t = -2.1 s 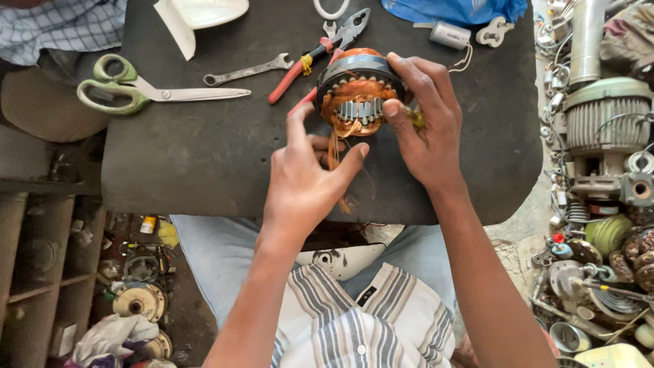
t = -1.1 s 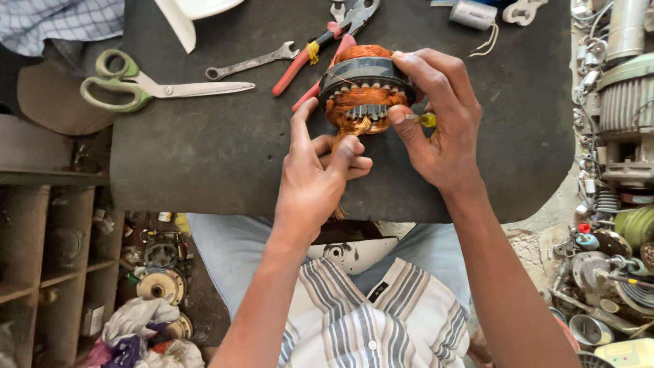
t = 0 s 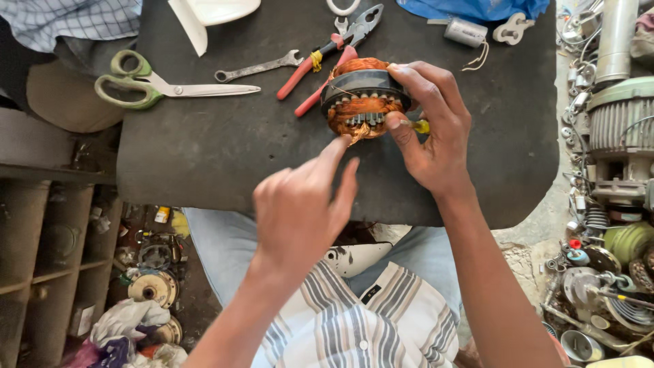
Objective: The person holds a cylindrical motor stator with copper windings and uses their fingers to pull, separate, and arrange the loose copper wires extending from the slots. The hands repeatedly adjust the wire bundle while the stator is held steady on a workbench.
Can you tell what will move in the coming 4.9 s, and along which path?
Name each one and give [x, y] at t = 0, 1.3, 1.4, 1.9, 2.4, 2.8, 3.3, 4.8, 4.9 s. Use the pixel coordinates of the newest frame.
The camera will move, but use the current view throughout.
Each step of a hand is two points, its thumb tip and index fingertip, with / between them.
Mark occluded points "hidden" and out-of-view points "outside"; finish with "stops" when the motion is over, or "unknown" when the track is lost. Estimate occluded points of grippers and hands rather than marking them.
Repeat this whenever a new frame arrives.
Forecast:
bundle of loose copper wires: [350, 142] [340, 151] [339, 151] [339, 156] [345, 151] [354, 143] [339, 157] [353, 146] [352, 146]
left hand: [352, 169]/[344, 143] [356, 135]/[351, 130] [354, 134]/[348, 128] [352, 151]/[345, 141] [359, 140]/[347, 118] [363, 130]/[357, 129] [356, 140]/[351, 139] [362, 119]/[355, 122] [361, 119]/[358, 122]

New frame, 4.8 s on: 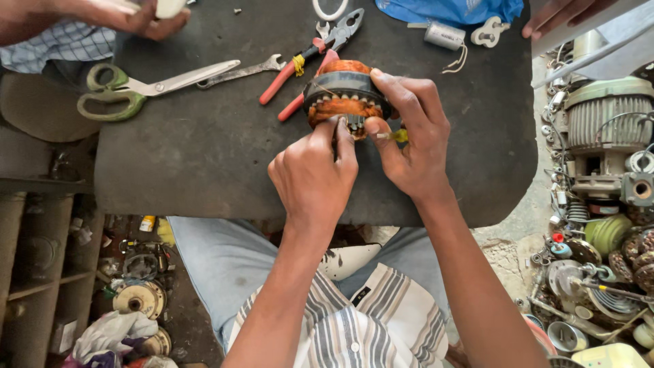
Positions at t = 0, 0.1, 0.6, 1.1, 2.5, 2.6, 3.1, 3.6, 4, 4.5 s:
bundle of loose copper wires: [335, 151] [335, 152] [330, 161] [331, 184] [331, 157] [329, 158] [330, 176] [336, 183] [323, 167] [314, 177]
left hand: [343, 124]/[337, 127] [342, 124]/[340, 127] [326, 148]/[325, 141] [336, 235]/[354, 215] [343, 129]/[338, 131] [339, 138]/[335, 130] [326, 210]/[337, 200] [332, 145]/[302, 126] [321, 188]/[316, 196] [302, 216]/[298, 202]

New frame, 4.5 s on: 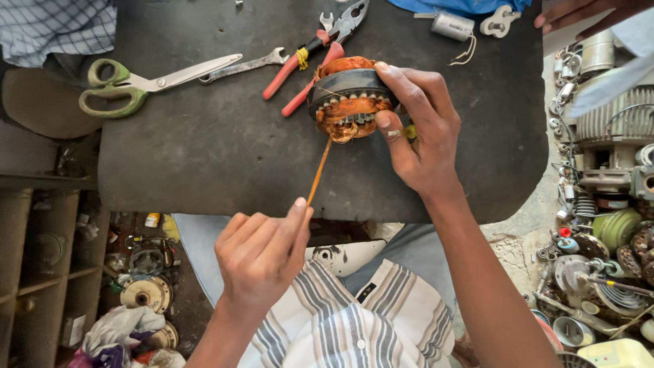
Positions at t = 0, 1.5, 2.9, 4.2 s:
bundle of loose copper wires: [319, 174] [334, 150] [334, 151] [336, 163]
left hand: [307, 213]/[303, 199] [349, 154]/[344, 149] [343, 123]/[340, 120] [342, 134]/[336, 127]

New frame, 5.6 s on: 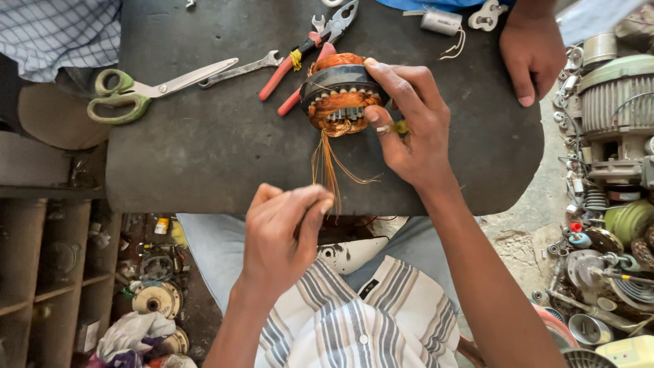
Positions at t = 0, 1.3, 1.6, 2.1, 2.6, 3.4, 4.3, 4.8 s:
motor stator with copper windings: [343, 94] [343, 92] [350, 92] [347, 89] [347, 90] [344, 91] [341, 78] [347, 90]
bundle of loose copper wires: [328, 169] [308, 159] [316, 170] [340, 131] [327, 146] [315, 165] [324, 166] [348, 174]
left hand: [325, 201]/[324, 196] [299, 184]/[300, 178] [289, 180]/[287, 148] [342, 135]/[340, 125] [339, 133]/[336, 129] [332, 234]/[328, 193] [342, 154]/[327, 153] [339, 134]/[336, 128]

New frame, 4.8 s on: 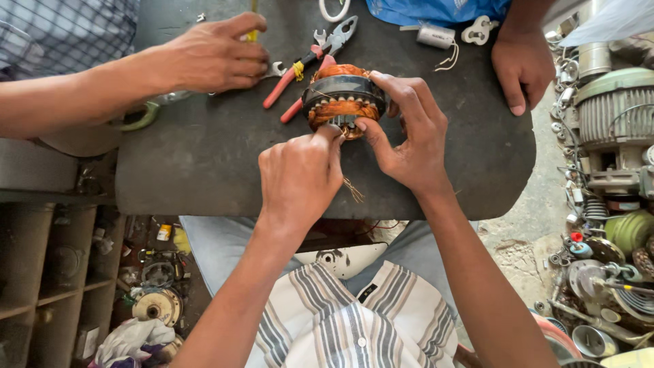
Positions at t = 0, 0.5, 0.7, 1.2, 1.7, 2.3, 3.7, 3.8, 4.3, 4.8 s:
motor stator with copper windings: [344, 101] [342, 103] [342, 101] [342, 104] [343, 105] [340, 107] [338, 105] [331, 106] [335, 108] [331, 104]
bundle of loose copper wires: [345, 180] [329, 173] [327, 169] [312, 179] [330, 178] [302, 184] [302, 194] stops
left hand: [336, 142]/[334, 136] [329, 147]/[329, 142] [322, 166]/[324, 158] [292, 183]/[304, 167] [351, 159]/[341, 158] [309, 218]/[308, 212] [204, 172]/[208, 163] [242, 143]/[227, 112] [335, 133]/[320, 86] [326, 116]/[320, 77]
right hand: [356, 120]/[375, 74] [352, 120]/[372, 76] [355, 117]/[374, 79] [355, 118]/[373, 82] [357, 116]/[374, 76] [355, 121]/[369, 80] [354, 118]/[366, 75] [342, 111]/[348, 73] [382, 168]/[387, 158] [349, 148]/[341, 134]

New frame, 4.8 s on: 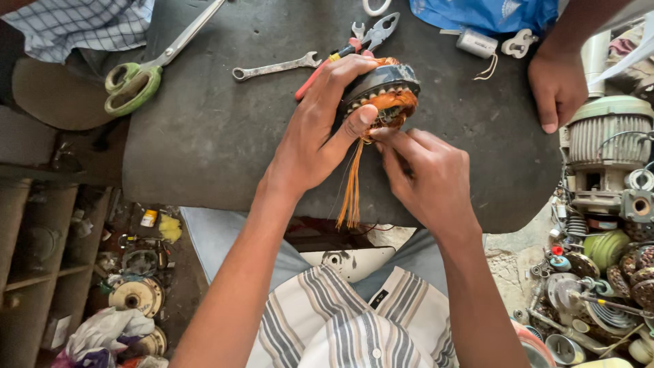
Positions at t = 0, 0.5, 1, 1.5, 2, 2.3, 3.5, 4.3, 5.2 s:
bundle of loose copper wires: [353, 184] [356, 186] [355, 184] [360, 180] [360, 182] [362, 182] [359, 185] [370, 183] [366, 183]
left hand: [376, 110]/[368, 69] [381, 119]/[369, 73] [376, 117]/[368, 72] [376, 106]/[364, 64] [370, 106]/[360, 65] [372, 106]/[360, 64] [373, 117]/[364, 73] [385, 131]/[372, 72] [372, 113]/[366, 68]
right hand: [383, 145]/[377, 130] [377, 170]/[380, 159] [424, 205]/[419, 204] [384, 141]/[392, 141] [378, 136]/[387, 139] [381, 155]/[389, 157] [452, 183]/[435, 180] [372, 220]/[382, 235] [384, 133]/[381, 151]

